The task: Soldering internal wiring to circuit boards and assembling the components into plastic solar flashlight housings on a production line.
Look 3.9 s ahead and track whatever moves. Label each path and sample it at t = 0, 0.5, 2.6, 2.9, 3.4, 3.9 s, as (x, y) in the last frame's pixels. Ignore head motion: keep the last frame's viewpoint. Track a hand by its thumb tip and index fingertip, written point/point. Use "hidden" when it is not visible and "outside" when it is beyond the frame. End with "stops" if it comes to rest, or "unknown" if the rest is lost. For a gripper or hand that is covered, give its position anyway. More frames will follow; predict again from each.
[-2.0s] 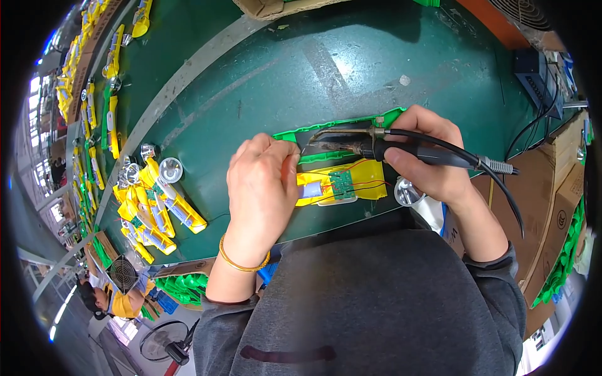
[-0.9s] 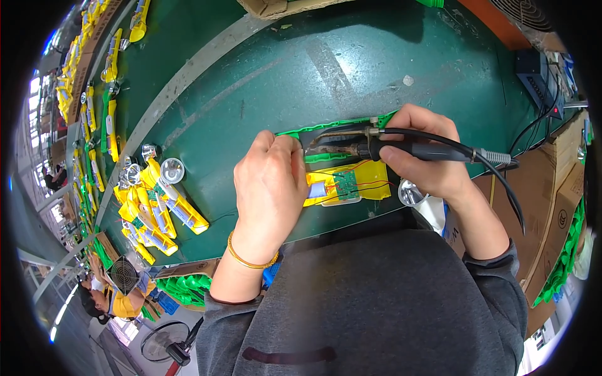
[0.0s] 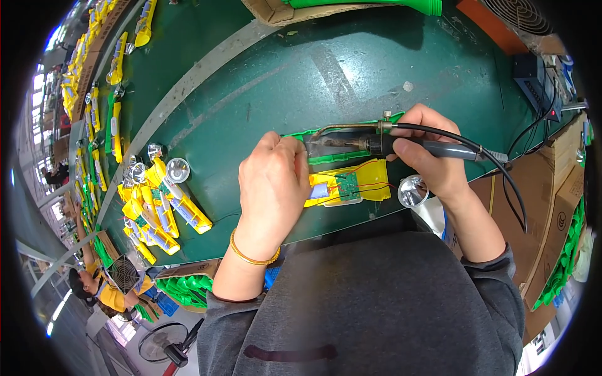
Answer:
soldering iron with solder feed tube: (390, 145) (452, 121) (449, 135) (461, 139) (449, 140) (490, 132)
left hand: (298, 154)/(296, 157) (316, 166)/(318, 167) unknown
right hand: (394, 148)/(397, 138) (466, 122)/(453, 114) (445, 147)/(452, 136) (463, 147)/(469, 136) (446, 149)/(454, 142) (494, 132)/(489, 125)

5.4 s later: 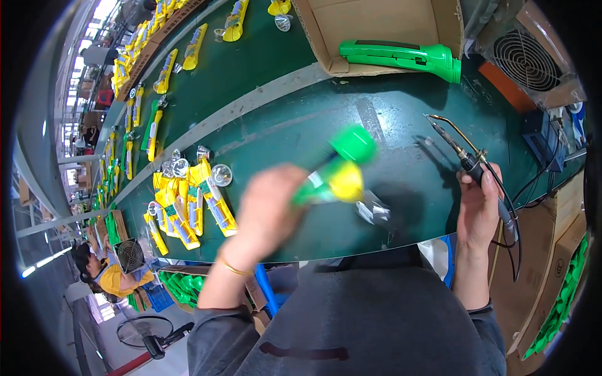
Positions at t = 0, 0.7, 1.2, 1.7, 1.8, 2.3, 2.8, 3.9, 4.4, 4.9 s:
soldering iron with solder feed tube: (475, 171) (478, 172) (462, 187) (409, 191) (406, 191) (452, 219) (438, 249) (420, 206) (471, 217) (472, 220)
green flashlight housing with solar panel: (325, 167) (195, 82) stops
yellow flashlight housing with circuit board and reflector: (322, 190) (202, 97) stops
yellow flashlight housing with circuit board and reflector: (216, 202) (216, 202) (361, 205) (376, 203) (375, 202) (381, 200) (383, 200) (395, 205) (396, 201) (397, 200)
left hand: (298, 203)/(304, 175) (225, 182)/(186, 165) (348, 221)/(361, 187) (351, 225)/(363, 204) (369, 226)/(377, 212) (376, 212)/(378, 209) (376, 211)/(375, 210) (365, 254)/(364, 247) (371, 222)/(389, 212) (386, 213)/(391, 210)
right hand: (488, 174)/(479, 167) (489, 176)/(480, 169) (478, 193)/(466, 178) (413, 196)/(413, 185) (413, 196)/(412, 184) (457, 230)/(455, 212) (434, 256)/(445, 246) (418, 214)/(425, 196) (484, 228)/(477, 209) (484, 225)/(478, 211)

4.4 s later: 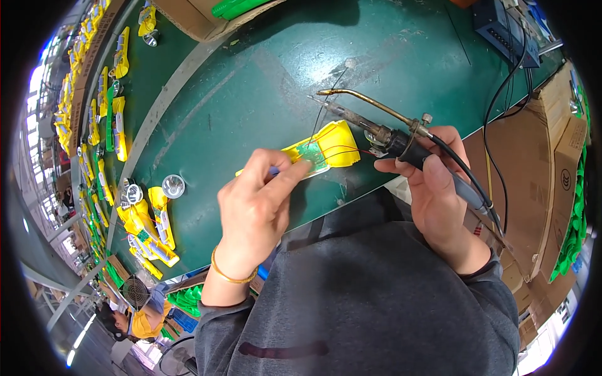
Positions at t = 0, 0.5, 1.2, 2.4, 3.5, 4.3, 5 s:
soldering iron with solder feed tube: (408, 149) (416, 151) (400, 163) (467, 127) (458, 122) (479, 105) (453, 66)
yellow flashlight housing with circuit board and reflector: (299, 157) (303, 155) (306, 154) (309, 161) (330, 176) stops
green flashlight housing with solar panel: (241, 6) (241, 6) (241, 6) (241, 6) outside (307, 107) (307, 107)
left hand: (290, 187)/(305, 170) (305, 170)/(307, 166) (305, 167)/(306, 162) (292, 125)/(291, 118) outside (275, 104)/(269, 86) (388, 158)/(394, 158)
right hand: (431, 161)/(418, 136) (433, 155)/(425, 137) (407, 171)/(413, 154) (467, 128)/(466, 124) (447, 110)/(442, 106) (492, 104)/(482, 99) (475, 66)/(460, 64)

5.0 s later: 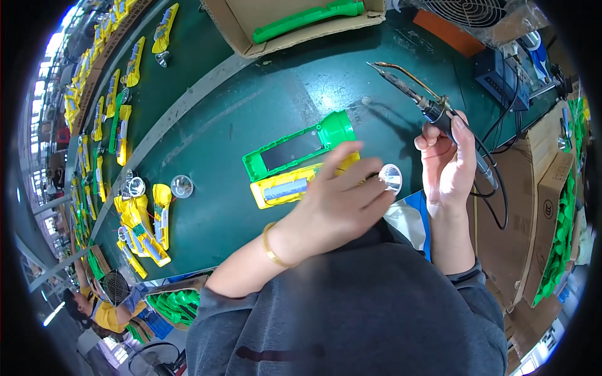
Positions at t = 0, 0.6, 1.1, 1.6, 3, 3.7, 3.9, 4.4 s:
soldering iron with solder feed tube: (438, 118) (387, 143) (359, 166) (359, 166) (405, 145) (412, 143) (419, 142) (412, 138)
green flashlight housing with solar panel: (297, 149) (323, 168) (336, 163) stops
left hand: (373, 193)/(378, 194) (277, 181)/(276, 176) (282, 183)/(283, 180) (284, 178)/(283, 177) (297, 174)/(295, 174) (292, 175)/(295, 169) (265, 166)/(259, 155) (353, 175)/(354, 172)
right hand: (458, 118)/(445, 116) (399, 130)/(390, 134) (360, 169)/(367, 162) (358, 172)/(365, 163) (404, 149)/(407, 142) (422, 142)/(419, 138) (429, 140)/(425, 136) (427, 135)/(414, 130)

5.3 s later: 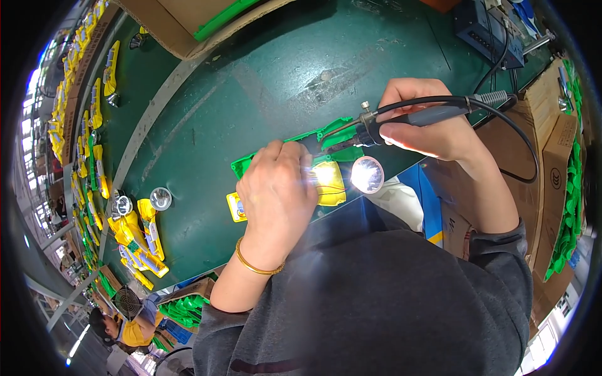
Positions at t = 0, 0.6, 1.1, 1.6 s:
soldering iron with solder feed tube: (378, 129) (383, 124) (383, 128) (383, 87)
left hand: (301, 165)/(298, 161) (304, 162)/(302, 158) (307, 164)/(305, 157) (308, 162)/(307, 153)
right hand: (384, 133)/(389, 123) (389, 130)/(394, 119) (392, 140)/(401, 123) (405, 87)/(387, 78)

